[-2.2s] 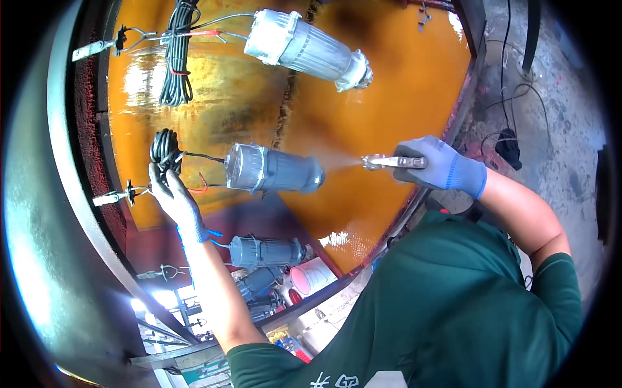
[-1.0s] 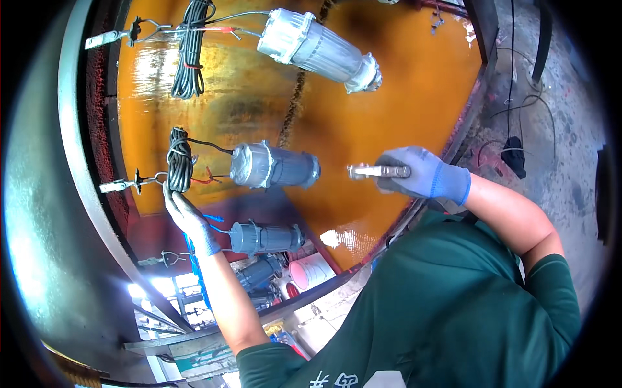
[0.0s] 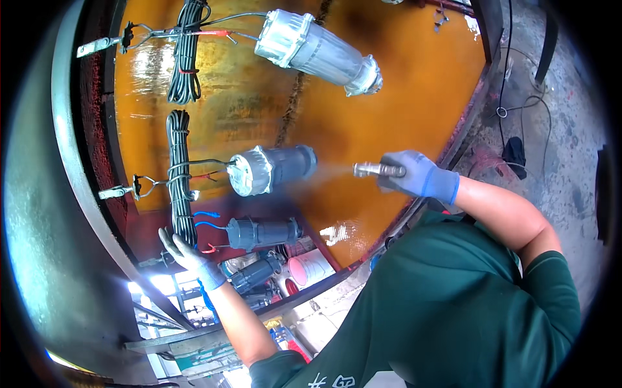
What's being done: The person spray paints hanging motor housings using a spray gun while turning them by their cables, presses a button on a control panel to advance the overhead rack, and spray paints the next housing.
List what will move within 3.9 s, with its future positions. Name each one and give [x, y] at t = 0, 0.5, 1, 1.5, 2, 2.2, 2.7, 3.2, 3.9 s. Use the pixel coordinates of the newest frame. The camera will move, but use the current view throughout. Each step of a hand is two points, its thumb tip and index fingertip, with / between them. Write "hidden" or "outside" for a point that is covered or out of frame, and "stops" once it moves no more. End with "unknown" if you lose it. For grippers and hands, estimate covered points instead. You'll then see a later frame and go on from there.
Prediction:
metal spray gun: [379, 171] [381, 175] [376, 158] [371, 194] [385, 163] [391, 166] [394, 163] [370, 185] [287, 192]
motor housing with coiled black cable: [272, 168] [271, 164] [276, 162] [273, 156] [278, 155] [280, 157] [283, 153] [266, 154] [221, 232]
left hand: [171, 235]/[160, 230] [179, 232]/[173, 227] [177, 230]/[174, 226] [175, 228]/[177, 222] [169, 213]/[175, 210] [166, 209]/[171, 205] [171, 212]/[179, 209] [181, 225]/[181, 220] [184, 231]/[174, 225]
right hand: [382, 180]/[386, 177] [383, 176]/[388, 173] [378, 177]/[379, 167] [377, 195]/[378, 183] [388, 172]/[392, 163] [396, 176]/[398, 167] [397, 174]/[398, 161] [378, 193]/[380, 184] [302, 210]/[304, 201]

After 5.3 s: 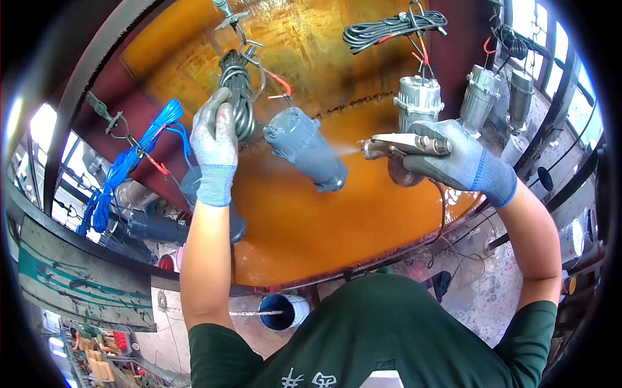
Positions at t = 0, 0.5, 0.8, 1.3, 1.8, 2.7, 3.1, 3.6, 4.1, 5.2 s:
metal spray gun: [403, 147] [415, 117] [417, 110] [416, 125] [421, 111] [438, 202] [433, 143] [420, 149] [404, 84] [411, 140]
left hand: [225, 108]/[224, 94] [181, 111]/[187, 105] [194, 134]/[183, 125] [301, 297]/[302, 297] [301, 296]/[300, 293] [321, 47]/[306, 35] [329, 56]/[322, 42] [313, 73]/[313, 58] [284, 97]/[286, 74] [197, 111]/[207, 108]
right hand: [410, 154]/[416, 151] [421, 135]/[424, 129] [424, 131]/[429, 121] [425, 128]/[418, 118] [421, 130]/[405, 113] [441, 212]/[439, 209] [432, 159]/[434, 155] [426, 159]/[424, 153] [412, 106]/[414, 99] [421, 147]/[423, 147]

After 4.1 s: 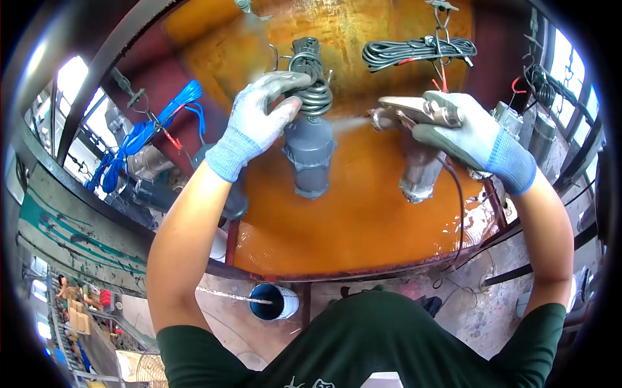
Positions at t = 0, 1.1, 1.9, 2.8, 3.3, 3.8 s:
metal spray gun: [415, 114] [414, 168] [424, 201] [395, 226] [427, 195] [397, 213]
motor housing with coiled black cable: [310, 155] [309, 146] [317, 154] [311, 150] [310, 161] [289, 163]
left hand: [298, 106]/[304, 83] [216, 102]/[227, 100] [199, 95]/[206, 95] [227, 104]/[231, 94] [287, 86]/[280, 58] [212, 92]/[204, 80]
right hand: [417, 139]/[423, 131] [421, 178]/[425, 177] [430, 211]/[432, 205] [398, 236]/[396, 229] [425, 215]/[422, 206] [407, 227]/[412, 214]

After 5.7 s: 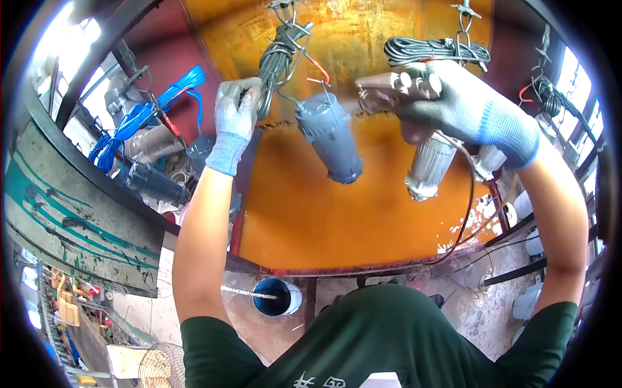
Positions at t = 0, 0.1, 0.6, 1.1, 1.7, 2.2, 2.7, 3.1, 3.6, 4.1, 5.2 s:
metal spray gun: [397, 89] [384, 101] [436, 177] [432, 208] [412, 213] [453, 180] [429, 185] [416, 206] [454, 299] hidden [433, 318]
motor housing with coiled black cable: [328, 136] [328, 137] [327, 149] [331, 144] [318, 141] [300, 156] stops
left hand: [253, 93]/[256, 86] [257, 94]/[260, 85] [255, 100]/[260, 85] [270, 105]/[270, 89] [290, 120]/[279, 87] [283, 284]/[285, 283] [291, 327]/[297, 328] [309, 327]/[312, 328] [327, 343]/[321, 340] [343, 323]/[345, 324] [338, 284]/[341, 286]
right hand: [404, 109]/[402, 108] [390, 123]/[387, 122] [440, 193]/[438, 183] [429, 223]/[428, 216] [411, 222]/[412, 220] [458, 203]/[458, 183] [439, 204]/[439, 188] [416, 222]/[413, 216] [454, 299]/[458, 292] [464, 330]/[465, 329] [428, 323]/[428, 325]

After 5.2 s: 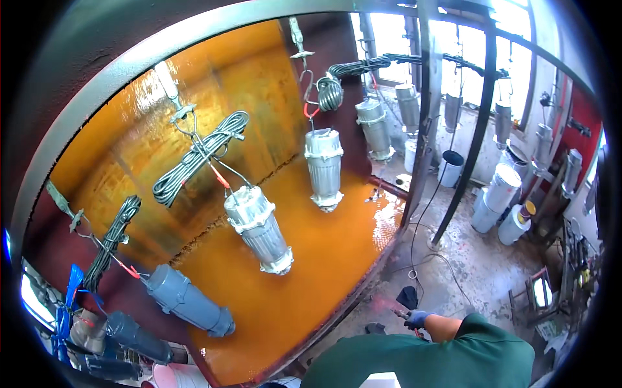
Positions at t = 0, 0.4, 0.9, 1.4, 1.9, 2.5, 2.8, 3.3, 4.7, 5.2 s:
metal spray gun: [404, 317] [402, 329] [409, 335] hidden hidden hidden hidden [393, 325] [360, 259] [359, 264]
left hand: [301, 359]/[305, 359] [298, 366]/[302, 366] outside outside outside unknown
right hand: [404, 325]/[407, 324] [401, 337]/[404, 335] [405, 344]/[408, 339] [395, 331]/[395, 325] [368, 328]/[367, 322] [343, 332]/[342, 325] [346, 329]/[346, 323] [387, 331]/[388, 326] [364, 265]/[362, 261] [364, 268]/[363, 265]

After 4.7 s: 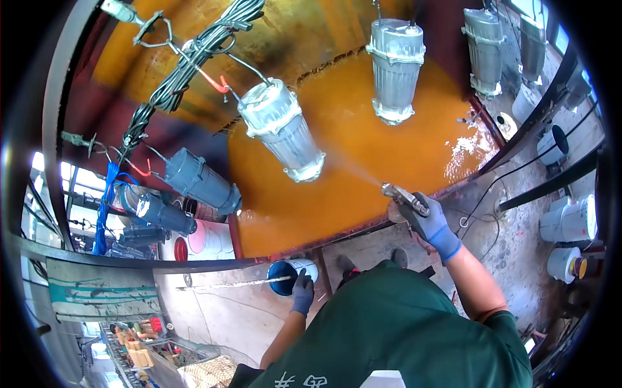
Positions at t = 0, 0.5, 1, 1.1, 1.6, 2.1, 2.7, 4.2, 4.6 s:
metal spray gun: [403, 200] [394, 209] [399, 187] [391, 195] [383, 190] [368, 207] [381, 184] [397, 183] [398, 205]
motor housing with coiled black cable: [281, 129] [281, 129] [281, 129] [281, 129] [326, 116] [298, 126] [318, 105] [296, 117] [297, 125]
left hand: [310, 279]/[305, 268] [250, 144]/[234, 137] [240, 110]/[231, 104] [233, 112]/[222, 107] [236, 57]/[210, 28] [147, 139]/[137, 123] [153, 129]/[133, 108] [170, 99]/[162, 100] [167, 98]/[163, 93]
right hand: [402, 211]/[404, 202] [397, 218]/[399, 212] [393, 200]/[399, 200] [393, 199]/[398, 199] [378, 204]/[383, 202] [372, 214]/[377, 209] [385, 186]/[393, 182] [393, 200]/[396, 197] [396, 218]/[398, 213]

